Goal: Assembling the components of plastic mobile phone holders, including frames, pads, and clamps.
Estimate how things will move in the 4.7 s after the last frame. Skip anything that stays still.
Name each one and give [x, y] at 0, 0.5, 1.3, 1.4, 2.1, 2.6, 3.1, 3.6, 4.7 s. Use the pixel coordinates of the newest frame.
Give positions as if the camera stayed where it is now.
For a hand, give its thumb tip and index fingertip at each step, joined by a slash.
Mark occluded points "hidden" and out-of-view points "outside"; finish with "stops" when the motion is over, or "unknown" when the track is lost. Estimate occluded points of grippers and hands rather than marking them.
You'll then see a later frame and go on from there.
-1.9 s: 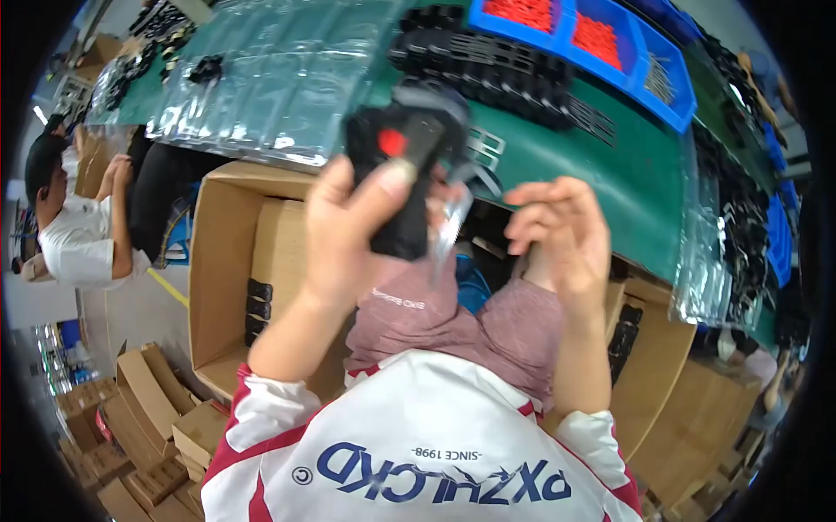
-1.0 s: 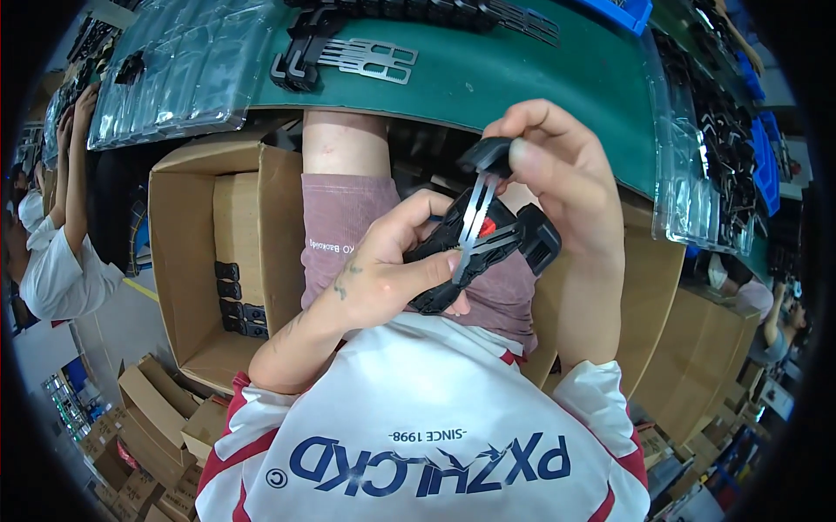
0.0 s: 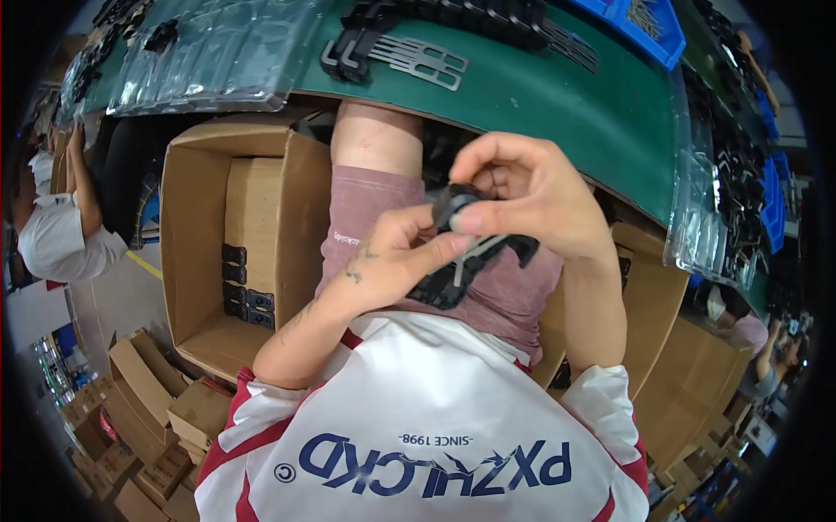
black holder base plate with red button: [457, 258] [384, 213] [463, 170] [464, 172] [472, 174] [515, 214] [439, 182] [440, 198] [470, 198]
black corner clamp with metal arm: [512, 243] [405, 153] [488, 101] [493, 100] [510, 105] [567, 161] [478, 108] [486, 135] [517, 124]
black corner clamp with metal arm: [456, 211] [346, 161] [426, 102] [431, 100] [437, 102] [494, 139] [388, 109] [405, 135] [437, 119]
wide black clamp with slotted metal plate: [398, 55] [363, 51] [467, 207] [468, 206] [472, 209] [511, 247] [443, 215] [432, 229] [464, 233]
left hand: [464, 244]/[468, 234] [370, 189]/[376, 192] [443, 148]/[454, 152] [444, 146]/[456, 153] [460, 231]/[463, 163] [476, 261]/[494, 156] [426, 217]/[349, 101] [411, 240]/[359, 120] [443, 236]/[391, 112]
right hand: [467, 211]/[461, 169] [368, 76]/[372, 47] [483, 277]/[501, 270] [483, 274]/[501, 267] [491, 278]/[504, 263] [511, 233]/[531, 154] [521, 131]/[507, 58] outside [626, 111]/[605, 87]

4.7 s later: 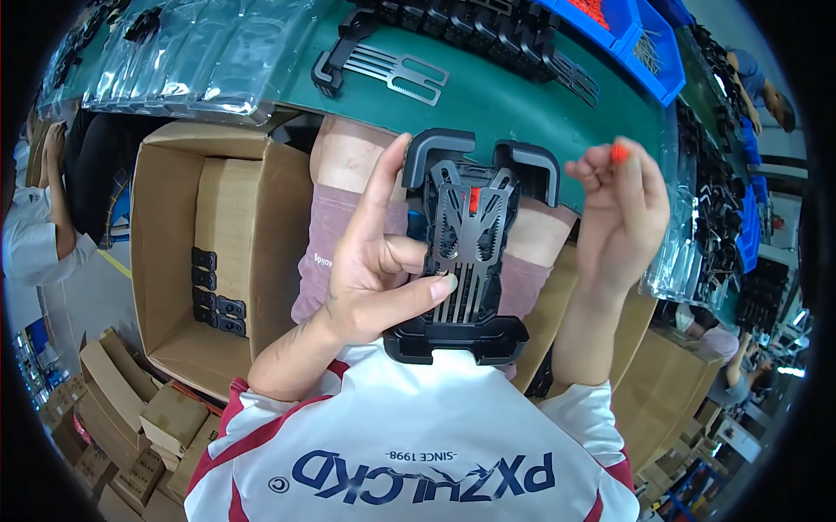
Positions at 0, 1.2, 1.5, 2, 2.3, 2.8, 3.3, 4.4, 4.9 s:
black holder base plate with red button: [466, 245] [498, 282] [499, 284] [498, 284] [497, 283] [497, 265] [480, 264] [475, 263] [484, 274]
black corner clamp with metal arm: [520, 172] [541, 220] [539, 225] [540, 225] [545, 215] [554, 196] [539, 195] [532, 195] [544, 207]
black corner clamp with metal arm: [438, 159] [493, 198] [492, 201] [494, 201] [502, 207] [485, 187] [456, 181] [448, 184] [458, 191]
wide black clamp with slotted metal plate: [461, 284] [483, 327] [483, 330] [484, 330] [485, 329] [488, 314] [473, 304] [468, 304] [475, 317]
small red gear: [619, 153] [485, 288] [484, 290] [485, 289] [482, 288] [485, 268] [460, 269] [456, 270] [463, 281]
small red gear: hidden hidden hidden hidden hidden hidden hidden [635, 183] [505, 288]
left hand: [437, 282]/[388, 146] [452, 318]/[437, 176] [459, 313]/[427, 175] [458, 318]/[432, 178] [456, 311]/[433, 180] [463, 302]/[429, 170] [444, 298]/[405, 163] [440, 296]/[394, 162] [450, 297]/[389, 163]
right hand: [629, 167]/[612, 140] [493, 299]/[498, 289] [489, 292]/[495, 283] [487, 294]/[499, 283] [482, 294]/[507, 280] [481, 273]/[539, 255] [608, 11]/[613, 3] [638, 196]/[639, 160] [496, 307]/[509, 282]

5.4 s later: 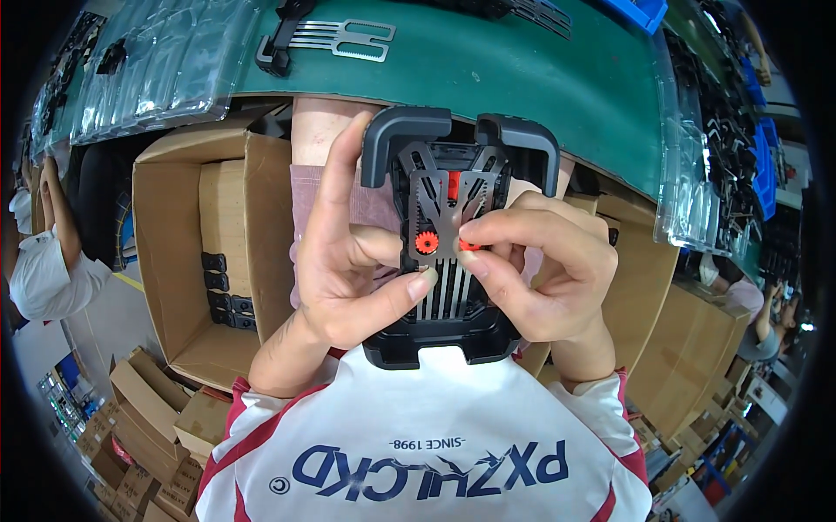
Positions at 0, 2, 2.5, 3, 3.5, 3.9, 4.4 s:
black holder base plate with red button: [449, 235] [446, 236] [448, 226] [404, 209] [371, 204] stops
black corner clamp with metal arm: [511, 147] [506, 150] [502, 155] [445, 134] [408, 127] [400, 119] [404, 117]
black corner clamp with metal arm: [405, 141] [403, 150] [406, 148] [345, 142] [314, 142] [308, 135] [310, 133]
wide black clamp with slotted metal plate: [445, 283] [446, 282] [448, 269] [409, 256] [380, 249] [375, 240] [381, 246]
small red gear: [426, 241] [425, 245] [426, 233] [384, 220] [351, 215] [345, 206] [351, 208]
small red gear: [468, 243] [466, 241] [446, 229] [425, 217] [393, 209] [386, 200] [392, 201]
left hand: [413, 269]/[343, 129] [412, 268]/[333, 135] [420, 262]/[356, 128] [379, 244]/[298, 127] [351, 245]/[275, 133] [347, 239]/[272, 127] [352, 241]/[271, 126]
right hand: [472, 257]/[468, 238] [471, 244]/[496, 246] [473, 231]/[493, 239] outside outside outside outside

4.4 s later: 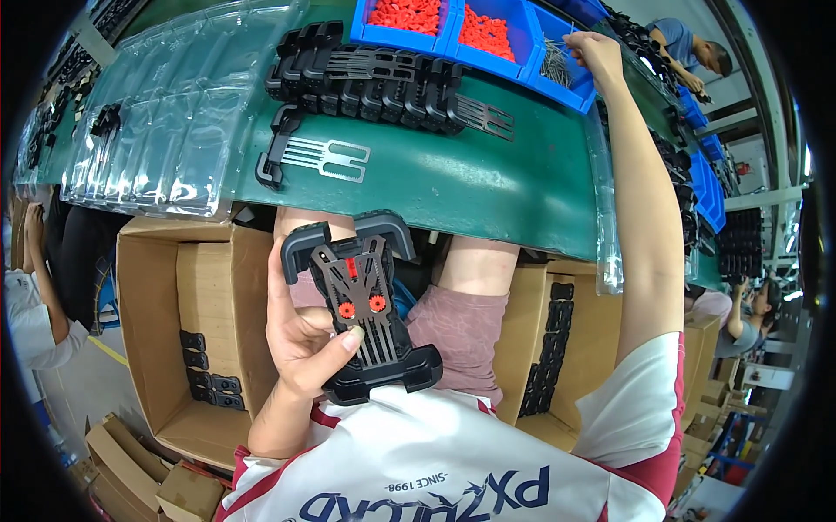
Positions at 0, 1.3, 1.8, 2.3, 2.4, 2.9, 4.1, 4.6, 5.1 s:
black holder base plate with red button: [362, 301] [389, 275] [397, 280] [395, 280] [391, 278] [394, 283] [405, 286] [415, 284] [422, 269]
black corner clamp with metal arm: [383, 236] [412, 202] [422, 206] [419, 204] [413, 202] [418, 209] [432, 217] [438, 216] [436, 196]
black corner clamp with metal arm: [310, 249] [349, 212] [360, 221] [353, 224] [345, 219] [350, 216] [368, 225] [388, 220] [395, 211]
wide black clamp with slotted metal plate: [372, 337] [396, 309] [402, 317] [402, 317] [399, 316] [401, 319] [411, 324] [420, 313] [428, 300]
small red gear: [346, 309] [377, 281] [386, 288] [384, 289] [380, 287] [380, 289] [394, 293] [404, 283] [411, 269]
small red gear: [378, 303] [405, 272] [411, 277] [410, 277] [407, 275] [409, 282] [421, 284] [425, 280] [430, 262]
thin metal coil spring: [559, 44] [419, 316] [408, 311] [404, 312] [402, 317] [400, 323] [411, 321] [417, 316] [424, 305]
thin metal coil spring: hidden [427, 282] [434, 287] [439, 285] [440, 284] [479, 328] [421, 322] [424, 315] [430, 303]
left hand: [349, 334]/[276, 240] [377, 311]/[305, 216] [386, 314]/[310, 228] [382, 313]/[303, 232] [379, 312]/[302, 228] [379, 314]/[311, 218] [392, 320]/[323, 229] [410, 304]/[360, 219] [419, 295]/[399, 239]
right hand: [570, 41]/[567, 45] [420, 326]/[430, 288] [419, 331]/[417, 313] [420, 335]/[412, 312] [424, 336]/[417, 313] [450, 330]/[444, 308] [419, 338]/[418, 313] [543, 303]/[542, 298] [533, 345]/[532, 347]

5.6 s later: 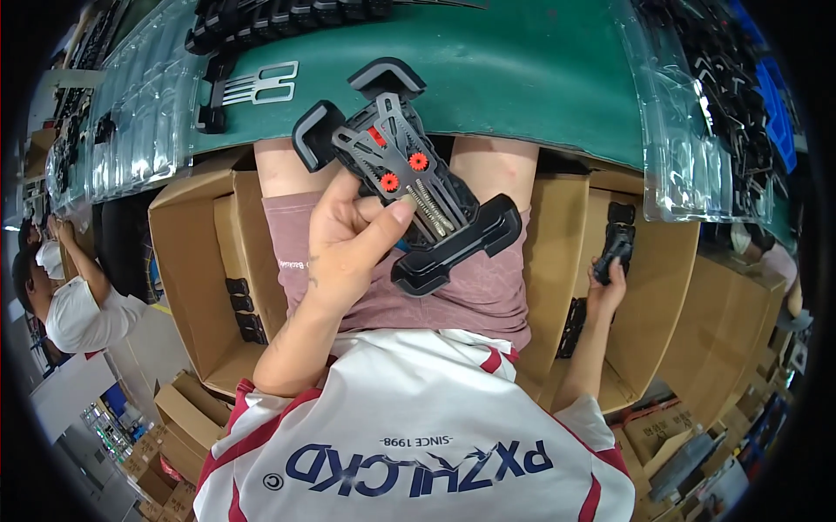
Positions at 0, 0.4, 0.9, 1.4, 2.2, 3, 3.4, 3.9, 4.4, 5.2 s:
black holder base plate with red button: [402, 170] [336, 167] [331, 228] [338, 249] [338, 232] [362, 212] [367, 235] [324, 233] [244, 230] hidden
black corner clamp with metal arm: [387, 89] [293, 98] [332, 171] [378, 219] [383, 211] [400, 182] [418, 269] hidden hidden hidden
black corner clamp with metal arm: [324, 134] [254, 178] [303, 279] [333, 324] [323, 292] [321, 193] [330, 268] [294, 188] [185, 219] hidden
wide black clamp with slotted metal plate: [428, 205] [374, 186] [386, 164] [393, 152] hidden [366, 269] [346, 291] [322, 320] [272, 306] hidden
small red gear: [389, 181] [332, 185] hidden hidden hidden hidden hidden hidden hidden hidden
small red gear: [418, 162] [349, 152] hidden hidden hidden hidden hidden hidden hidden hidden
thin metal coil spring: [426, 211] [375, 198] hidden hidden hidden hidden hidden hidden hidden hidden
thin metal coil spring: [434, 205] [378, 189] hidden hidden hidden hidden hidden hidden hidden hidden
black plastic cover pad: [614, 251] [565, 242] [419, 250] [425, 275] [361, 243] [367, 233] [374, 250] [311, 245] [230, 242] hidden
left hand: [407, 197]/[387, 152] [348, 203]/[336, 182] [345, 244]/[329, 224] [354, 268]/[327, 215] [352, 255]/[320, 205] [356, 242]/[348, 199] [380, 257]/[344, 198] [378, 248]/[299, 140] [256, 230]/[197, 165] [282, 252]/[257, 171]
right hand: [615, 262]/[610, 253] [584, 271]/[556, 202] [366, 268]/[422, 157] [369, 270]/[400, 167] [366, 246]/[358, 206] [366, 223]/[385, 209] [352, 262]/[358, 219] [323, 227]/[341, 124] [284, 323]/[284, 195] unknown

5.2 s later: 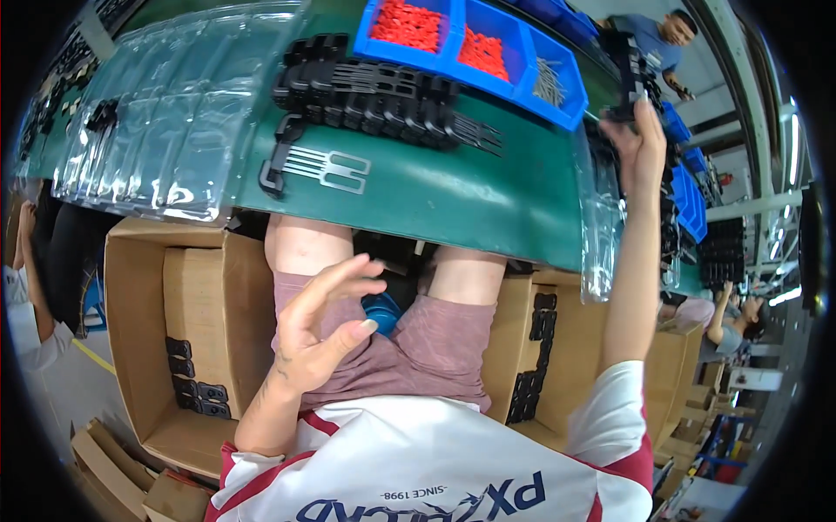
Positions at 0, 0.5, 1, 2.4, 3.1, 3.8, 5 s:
black holder base plate: hidden hidden [209, 387] [394, 311] [432, 312] [373, 309] [405, 321]
small red button: hidden hidden hidden [407, 315] [437, 300] [375, 283] [414, 299]
black corner clamp with metal arm: hidden hidden hidden hidden hidden [634, 169] [445, 297]
left hand: [371, 326]/[360, 255] [203, 299]/[198, 288] [232, 373]/[229, 369] [400, 337]/[393, 287] [433, 333]/[438, 296] [366, 315]/[374, 279] [415, 326]/[409, 295]
right hand: [642, 105]/[627, 94] [462, 8]/[459, 1] [444, 17]/[440, 16] [408, 319]/[406, 307] [561, 247]/[569, 227] [639, 177]/[640, 156] [457, 318]/[453, 258]

